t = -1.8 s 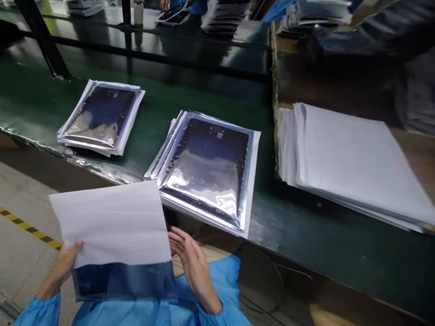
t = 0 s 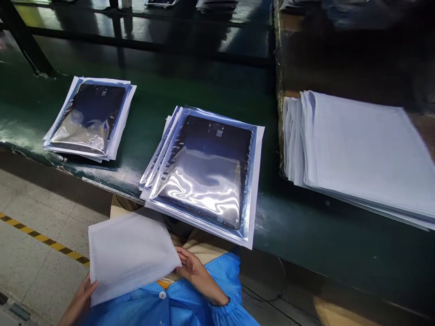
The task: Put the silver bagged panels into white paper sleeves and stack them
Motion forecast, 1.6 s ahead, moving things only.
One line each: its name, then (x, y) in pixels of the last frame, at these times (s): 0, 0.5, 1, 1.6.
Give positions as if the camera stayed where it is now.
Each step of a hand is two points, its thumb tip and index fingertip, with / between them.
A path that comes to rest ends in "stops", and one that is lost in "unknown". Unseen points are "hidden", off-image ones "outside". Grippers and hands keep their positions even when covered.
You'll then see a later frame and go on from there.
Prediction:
white paper sleeve: (130, 255) (178, 237) (316, 185) outside

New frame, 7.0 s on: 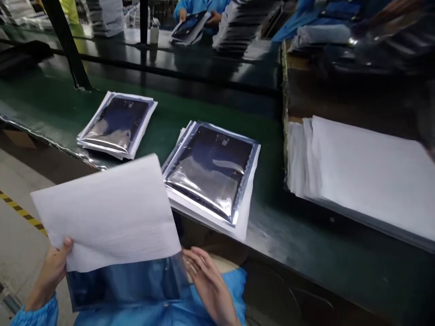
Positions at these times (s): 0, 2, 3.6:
white paper sleeve: hidden (399, 143) outside
silver bagged panel: (211, 170) (211, 170) (215, 151)
right hand: (200, 262)/(188, 252) outside (266, 179)/(262, 179)

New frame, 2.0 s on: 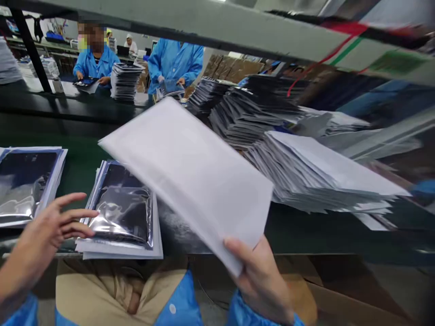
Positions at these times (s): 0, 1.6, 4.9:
white paper sleeve: (194, 177) (217, 177) (217, 177)
silver bagged panel: (124, 206) (124, 198) (143, 258)
right hand: (217, 232)/(215, 204) (157, 213)/(160, 209) (160, 271)/(155, 258)

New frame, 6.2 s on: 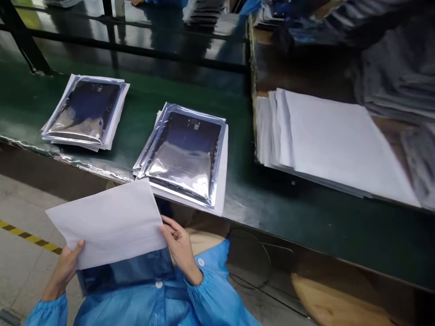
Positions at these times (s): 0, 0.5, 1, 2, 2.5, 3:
white paper sleeve: (109, 224) (131, 252) (128, 238) (121, 242) (174, 166) (352, 118)
left hand: (84, 239)/(87, 234) (104, 267)/(105, 267) (96, 271)/(92, 252) (88, 285)/(85, 299) unknown
right hand: (161, 226)/(158, 217) (170, 252)/(167, 252) (164, 245)/(160, 222) (148, 235)/(145, 230) (298, 199)/(260, 180) (363, 140)/(350, 139)

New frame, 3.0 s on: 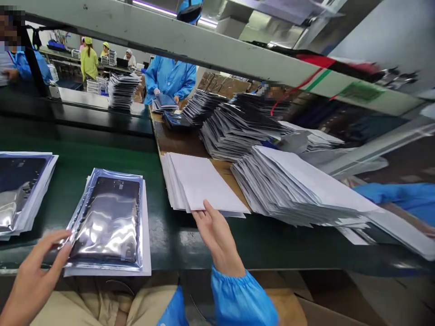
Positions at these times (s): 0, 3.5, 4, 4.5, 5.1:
white paper sleeve: hidden (98, 226) (83, 244) outside outside
silver bagged panel: (109, 220) (143, 271) (138, 271) outside outside
left hand: (74, 248)/(70, 236) (72, 304)/(74, 311) outside/(51, 324) outside outside
right hand: (205, 203)/(204, 199) (157, 292)/(158, 273) (121, 325)/(136, 293) (143, 318)/(135, 306) outside

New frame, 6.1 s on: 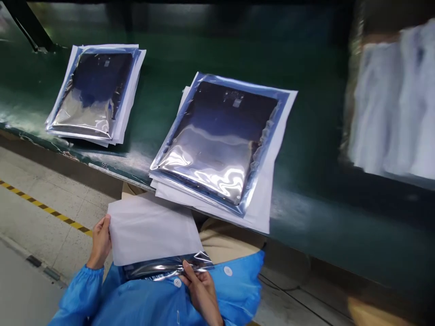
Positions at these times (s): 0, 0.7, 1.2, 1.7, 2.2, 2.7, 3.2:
white paper sleeve: (153, 231) (149, 230) (154, 244) (153, 231) (153, 227) (151, 230) (143, 229)
silver bagged panel: (167, 266) (166, 262) (178, 274) (159, 266) (168, 256) (168, 258) (164, 256)
left hand: (111, 215)/(115, 215) (114, 221)/(118, 224) (117, 234)/(121, 236) (118, 223)/(121, 225) (112, 209)/(117, 212) (111, 219)/(119, 222) (106, 224)/(111, 226)
right hand: (183, 260)/(187, 264) (206, 245)/(205, 235) (190, 224)/(187, 225) (199, 246)/(197, 241) (174, 249)/(181, 254) (174, 249)/(180, 254) (168, 253)/(173, 256)

